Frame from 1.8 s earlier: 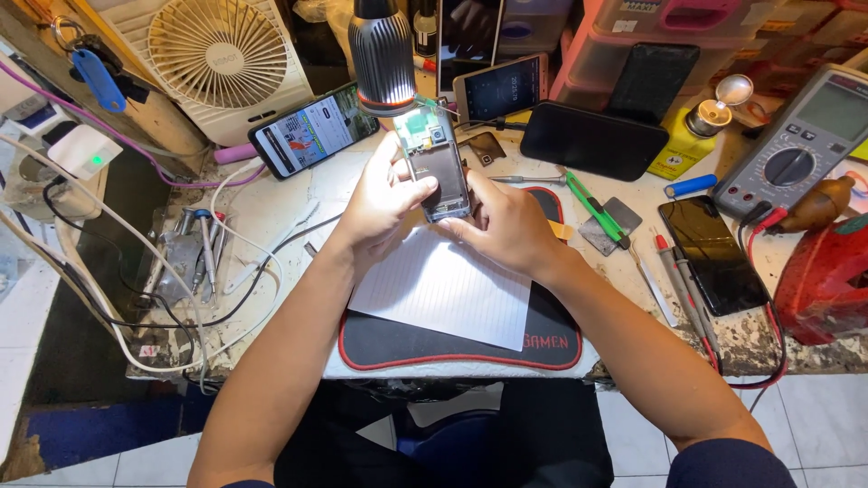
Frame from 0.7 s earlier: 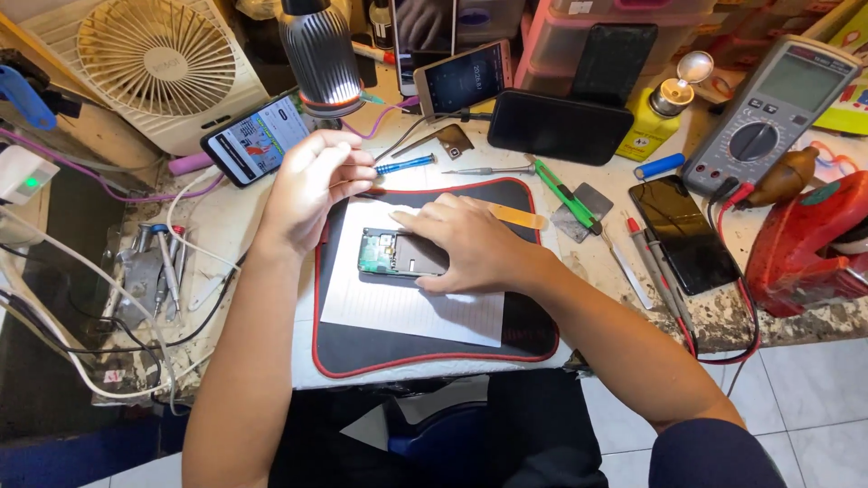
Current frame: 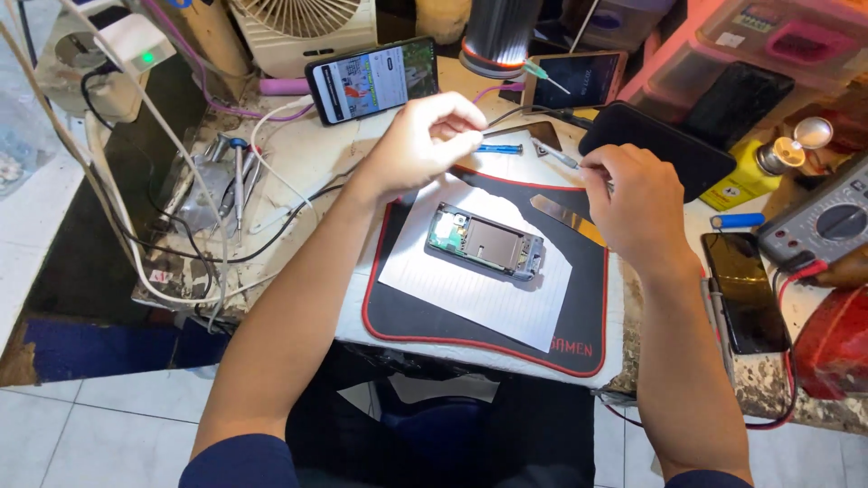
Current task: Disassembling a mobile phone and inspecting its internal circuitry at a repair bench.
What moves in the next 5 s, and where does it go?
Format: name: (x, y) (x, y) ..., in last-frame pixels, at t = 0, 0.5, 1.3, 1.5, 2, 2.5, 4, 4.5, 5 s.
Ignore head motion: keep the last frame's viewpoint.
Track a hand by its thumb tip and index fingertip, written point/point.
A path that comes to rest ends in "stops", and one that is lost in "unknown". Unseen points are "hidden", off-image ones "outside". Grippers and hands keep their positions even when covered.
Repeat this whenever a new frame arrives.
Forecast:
silver precision screwdriver: (563, 159) (489, 149) (493, 186) (492, 187) (499, 185) (493, 186) (500, 185) (501, 187) (508, 186)
left hand: (478, 141)/(485, 129) (486, 187)/(494, 178) (440, 221)/(450, 212) (445, 219)/(455, 212) stops
right hand: (588, 171)/(581, 170) (493, 149)/(503, 97) (487, 195)/(517, 140) (484, 197)/(506, 146) (485, 196)/(499, 151) (479, 207)/(482, 163) stops

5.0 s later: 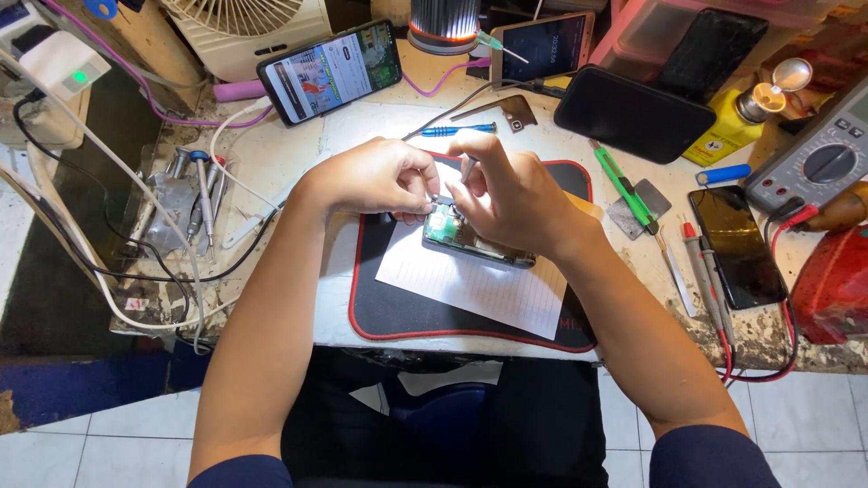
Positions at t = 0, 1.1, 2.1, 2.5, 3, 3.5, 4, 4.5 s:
silver precision screwdriver: (467, 169) (476, 169) (494, 165) (494, 163) (494, 158) stops
left hand: (425, 209)/(436, 202) (434, 192)/(453, 184) (444, 193)/(451, 192) (424, 185)/(420, 195) (427, 188)/(414, 200) (422, 190)/(409, 201) (422, 189)/(418, 203) (438, 195)/(428, 201)
right hand: (452, 192)/(449, 149) (462, 186)/(466, 144) (471, 170)/(494, 121) (472, 169)/(483, 130) (473, 166)/(491, 127) (470, 170)/(492, 130) (481, 157)/(501, 115) (476, 161)/(498, 118)

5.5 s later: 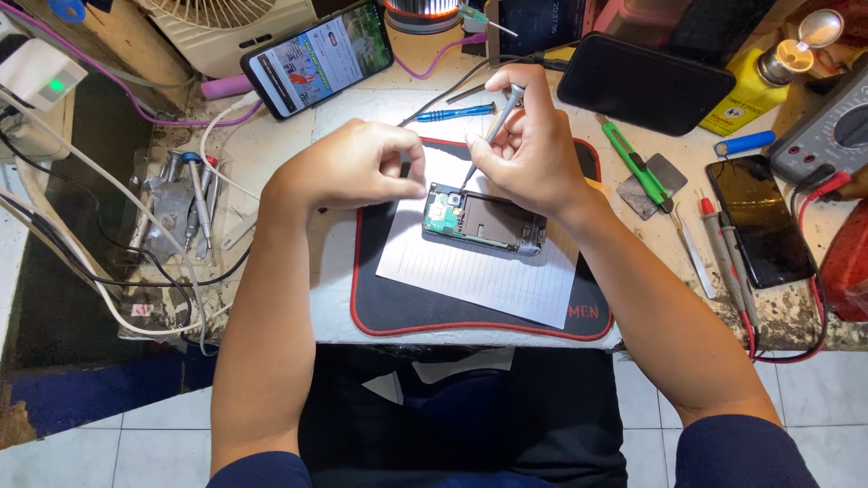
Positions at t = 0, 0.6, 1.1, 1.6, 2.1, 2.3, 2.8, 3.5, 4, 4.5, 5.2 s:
silver precision screwdriver: (492, 134) (492, 134) (493, 133) (486, 142) (490, 137) (494, 159) (503, 258) (477, 254) (475, 267) (490, 256) (483, 217)
left hand: (422, 198)/(414, 186) (426, 231)/(436, 194) (426, 230)/(438, 193) (426, 231)/(438, 193) (426, 231)/(439, 191) (429, 233)/(441, 193) (426, 242)/(441, 191) (428, 236)/(444, 181) (427, 235)/(443, 188) (427, 236)/(439, 192) (425, 238)/(438, 193)
right hand: (471, 143)/(492, 96) (472, 144)/(491, 96) (473, 142)/(494, 97) (463, 154)/(487, 109) (469, 146)/(491, 102) (472, 176)/(496, 118) (486, 264)/(508, 281) (466, 262)/(480, 271) (460, 280)/(466, 282) (468, 258)/(486, 263) (463, 220)/(463, 223)

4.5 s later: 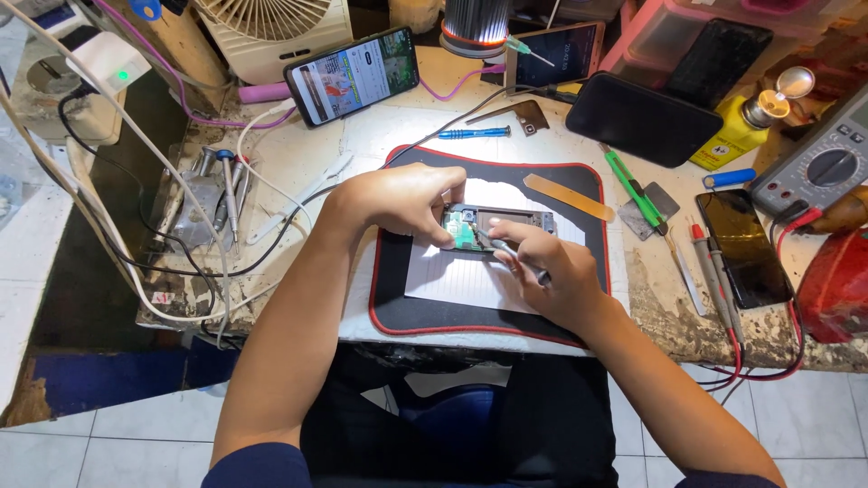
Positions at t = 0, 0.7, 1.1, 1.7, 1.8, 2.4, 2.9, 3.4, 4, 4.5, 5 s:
silver precision screwdriver: (514, 258) (509, 222) (504, 228) (484, 278) (485, 278) (509, 236) (489, 271) (504, 252) (489, 266) (477, 284) (502, 263)
right hand: (493, 259)/(510, 264) (489, 224)/(490, 227) (485, 227)/(491, 229) (474, 271)/(464, 270) (474, 271)/(465, 270) (486, 231)/(493, 237) (472, 261)/(469, 263) (484, 248)/(488, 250) (470, 256)/(473, 258) (470, 273)/(464, 275) (487, 255)/(493, 258)

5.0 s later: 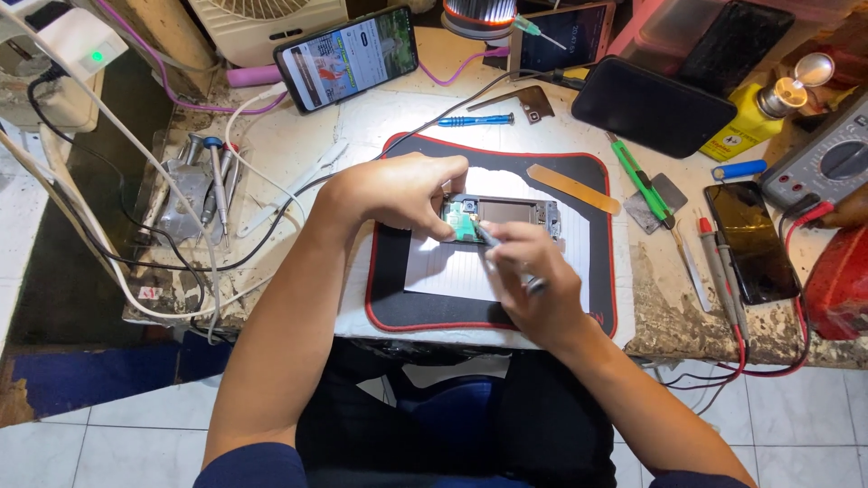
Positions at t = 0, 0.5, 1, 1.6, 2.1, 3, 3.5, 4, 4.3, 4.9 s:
silver precision screwdriver: (507, 258) (545, 208) (550, 196) (550, 191) (547, 198) (547, 188) (546, 189) (544, 187) (548, 186) (543, 193)
right hand: (491, 249)/(497, 252) (530, 199)/(534, 202) (531, 191)/(536, 188) (529, 189)/(547, 179) (526, 193)/(547, 184) (528, 188)/(547, 178) (530, 187)/(548, 174) (526, 187)/(543, 175) (527, 185)/(543, 174) (523, 192)/(546, 178)

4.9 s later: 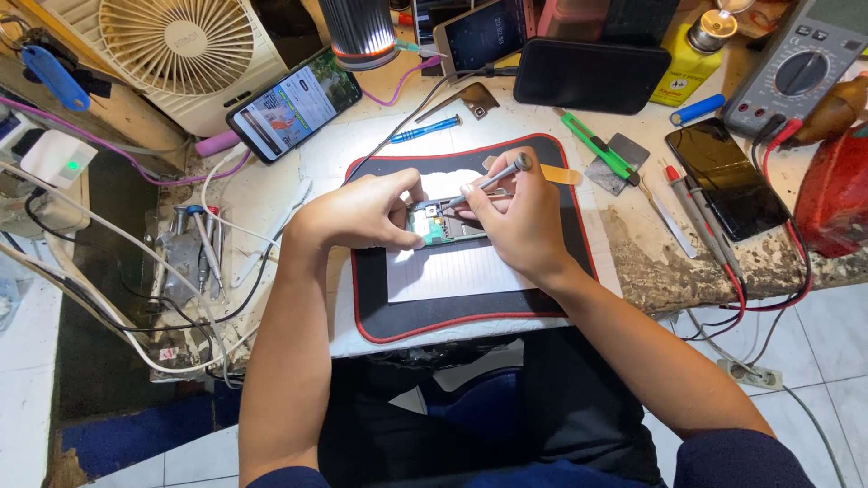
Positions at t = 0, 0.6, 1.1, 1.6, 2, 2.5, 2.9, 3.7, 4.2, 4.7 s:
silver precision screwdriver: (487, 183) (486, 174) (488, 175) (491, 177) (493, 178) (433, 116) (416, 113) (375, 164) (363, 186) (375, 197)
left hand: (412, 240)/(420, 207) (412, 241)/(422, 207) (413, 241)/(421, 207) (411, 241)/(421, 206) (412, 242)/(421, 207) (431, 175)/(422, 188) (396, 150)/(394, 175) (398, 175)/(407, 183) (399, 203)/(403, 203) (403, 216)/(409, 216)
right hand: (468, 186)/(486, 168) (472, 178)/(491, 160) (471, 183)/(495, 154) (475, 179)/(502, 143) (476, 178)/(503, 143) (405, 149)/(429, 86) (449, 176)/(439, 160) (436, 213)/(437, 204) (440, 215)/(440, 206) (442, 212)/(436, 211)

